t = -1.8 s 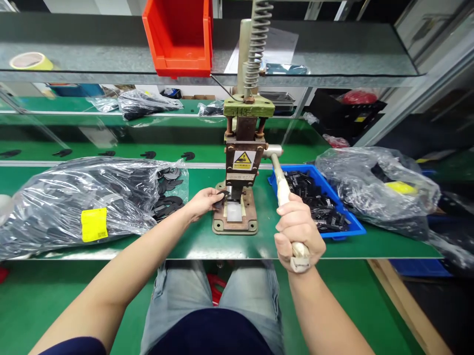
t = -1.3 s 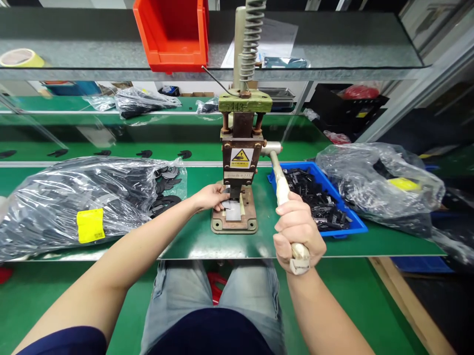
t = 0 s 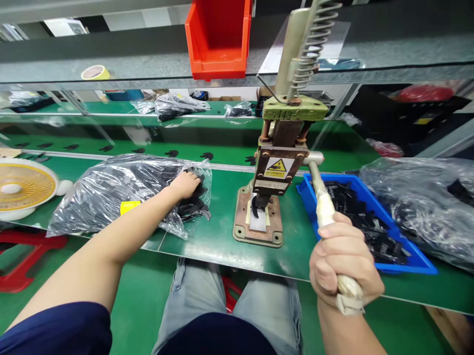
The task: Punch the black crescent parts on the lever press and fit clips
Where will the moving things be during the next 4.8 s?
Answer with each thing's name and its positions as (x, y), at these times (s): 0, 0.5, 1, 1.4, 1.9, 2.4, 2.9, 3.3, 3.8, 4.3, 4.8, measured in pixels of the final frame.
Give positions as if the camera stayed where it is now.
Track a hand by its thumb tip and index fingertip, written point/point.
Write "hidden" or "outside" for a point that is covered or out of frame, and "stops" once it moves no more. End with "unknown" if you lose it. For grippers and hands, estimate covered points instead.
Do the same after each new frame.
tape-wrapped press lever: (327, 217) (327, 216) (326, 216) (324, 216) (324, 216) (324, 215) (323, 215) (322, 213) (378, 212) (448, 153) (448, 153)
black crescent part: (255, 206) (255, 206) (255, 206) (255, 206) (255, 206) (255, 206) (255, 206) (255, 206) (254, 209) (247, 235) (246, 245)
black crescent part: hidden (200, 197) (236, 199) (245, 200) (246, 204) (247, 203) (247, 204) (246, 205) (246, 207) (238, 230) (239, 240)
left hand: (195, 189)/(199, 185) (206, 192)/(212, 186) (238, 205)/(233, 198) (251, 200)/(245, 200) (253, 204)/(246, 205) (253, 204)/(245, 205) (252, 204)/(245, 206) (254, 205)/(242, 205) (255, 204)/(244, 206) (246, 230)/(233, 232) (250, 238)/(236, 239)
right hand: (314, 256)/(322, 267) (317, 257)/(322, 268) (317, 259)/(321, 268) (315, 256)/(321, 267) (316, 257)/(321, 269) (317, 258)/(321, 268) (319, 258)/(321, 267) (320, 257)/(320, 266) (373, 231)/(406, 198) (248, 241)/(252, 231) (251, 246)/(250, 241)

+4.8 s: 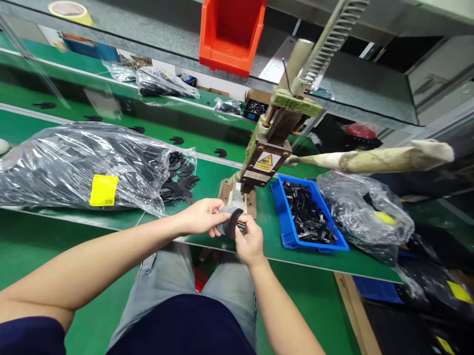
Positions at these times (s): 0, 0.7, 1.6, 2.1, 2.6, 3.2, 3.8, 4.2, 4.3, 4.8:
black crescent part: (234, 222) (240, 228) (257, 231) (307, 156) hidden hidden hidden hidden hidden hidden
black crescent part: (225, 220) (232, 227) (253, 229) hidden hidden hidden hidden hidden hidden hidden
small black clip: hidden hidden hidden hidden hidden (301, 208) (250, 234) (245, 241) (245, 241) (243, 245)
left hand: (238, 217)/(223, 219) (237, 220)/(223, 227) (234, 224)/(228, 227) (223, 221)/(219, 227) (222, 222)/(218, 227) (222, 224)/(218, 227) (250, 240)/(253, 231) (238, 246)/(242, 243) (238, 247)/(243, 244) (245, 246)/(237, 245)
right hand: (234, 226)/(233, 223) (239, 233)/(237, 230) (266, 229)/(262, 229) (303, 155)/(310, 152) (302, 198)/(306, 194) (300, 209)/(302, 207) (265, 235)/(259, 220) (251, 246)/(248, 240) (251, 245)/(247, 240) (248, 245)/(241, 241)

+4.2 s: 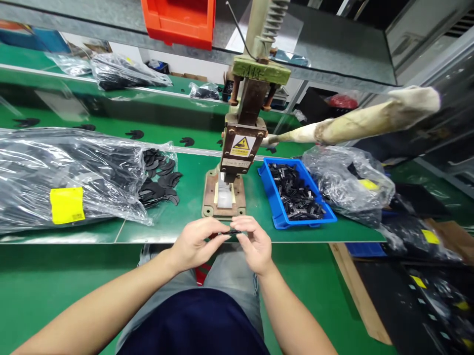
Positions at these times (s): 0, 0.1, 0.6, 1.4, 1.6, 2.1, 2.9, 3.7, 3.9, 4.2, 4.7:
tape-wrapped press lever: (354, 123) (354, 123) (354, 123) (323, 158) (284, 187) (278, 180) (281, 187) (280, 182) stops
small black clip: (232, 231) (232, 231) (230, 236) (222, 187) (222, 187) hidden hidden hidden hidden hidden hidden
black crescent part: hidden hidden hidden hidden hidden (173, 173) (217, 186) (224, 186) stops
left hand: (225, 237)/(229, 233) (225, 238)/(230, 234) (231, 236)/(225, 236) (223, 188)/(225, 190) (223, 189)/(224, 187) (179, 175)/(171, 171) (223, 182)/(215, 185) (218, 188)/(218, 188) (178, 178)/(182, 174) (168, 187)/(175, 180) (192, 177)/(181, 178)
right hand: (239, 234)/(235, 229) (238, 234)/(234, 230) (235, 235)/(228, 231) (307, 157)/(308, 167) (271, 202)/(278, 211) (269, 212)/(272, 217) stops

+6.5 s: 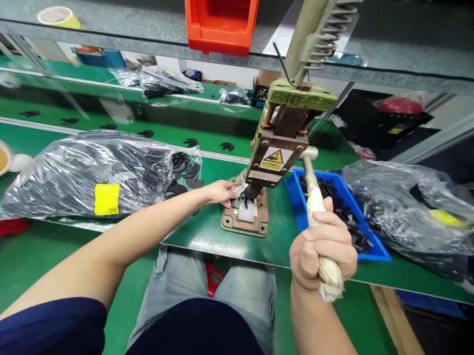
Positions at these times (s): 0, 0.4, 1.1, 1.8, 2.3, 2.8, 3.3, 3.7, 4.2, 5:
tape-wrapped press lever: (316, 208) (457, 161) outside stops
black crescent part: (246, 199) (246, 199) (243, 234) (243, 235) (253, 242) (327, 150) hidden hidden hidden hidden
black crescent part: (238, 194) (235, 197) (230, 228) (235, 233) (245, 237) hidden hidden hidden hidden hidden
small black clip: hidden hidden hidden hidden hidden hidden hidden hidden (345, 213) (250, 252)
left hand: (245, 197)/(233, 195) (245, 195)/(233, 196) (243, 231)/(226, 230) (243, 226)/(224, 235) (247, 230)/(239, 233) (231, 229)/(223, 235) (231, 228)/(223, 234) (231, 231)/(223, 236) (228, 227)/(221, 231) (244, 258)/(250, 250)
right hand: (307, 243)/(309, 249) (364, 208)/(436, 169) (238, 233)/(237, 227) (243, 240)/(239, 235) (263, 237)/(261, 234) (318, 152)/(325, 150) (322, 197)/(327, 192) (314, 216)/(319, 212) (347, 214)/(343, 210) (262, 253)/(254, 252)

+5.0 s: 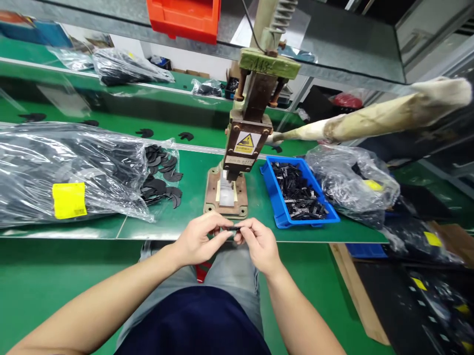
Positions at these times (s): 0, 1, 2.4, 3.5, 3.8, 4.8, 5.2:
tape-wrapped press lever: (373, 118) (373, 118) (373, 118) (363, 123) (369, 127) (283, 179) (283, 180)
small black clip: (233, 229) (230, 229) (212, 202) (220, 184) (227, 184) hidden hidden
left hand: (228, 234)/(233, 227) (227, 225)/(220, 228) (211, 205)/(215, 197) (220, 184)/(218, 183) (223, 186)/(228, 188) (171, 179)/(174, 170) (174, 180)/(172, 176)
right hand: (243, 227)/(236, 229) (244, 226)/(234, 225) (288, 195)/(275, 191) (365, 152)/(382, 108) (367, 117)/(327, 130) (277, 214)/(275, 217) (277, 214)/(276, 217)

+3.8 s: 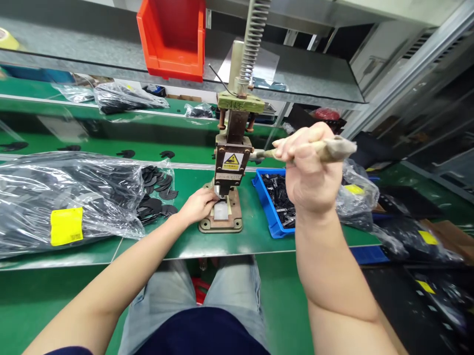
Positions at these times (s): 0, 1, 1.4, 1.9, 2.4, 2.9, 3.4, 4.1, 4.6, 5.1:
tape-wrapped press lever: (304, 152) (263, 191) stops
black crescent part: hidden (169, 192) (171, 193) (194, 190) (215, 198) (214, 198) (219, 199) stops
black crescent part: hidden hidden hidden hidden hidden hidden hidden (175, 197) (190, 189) (209, 195)
left hand: (216, 201)/(221, 201) (165, 197)/(169, 188) (168, 198)/(167, 194) (204, 195)/(191, 197) (222, 195)/(211, 196) (223, 198)/(216, 197) (171, 192)/(179, 184) (178, 199)/(177, 197) (203, 189)/(190, 191) (217, 195)/(210, 196)
right hand: (304, 144)/(287, 151) (261, 222)/(260, 226) stops

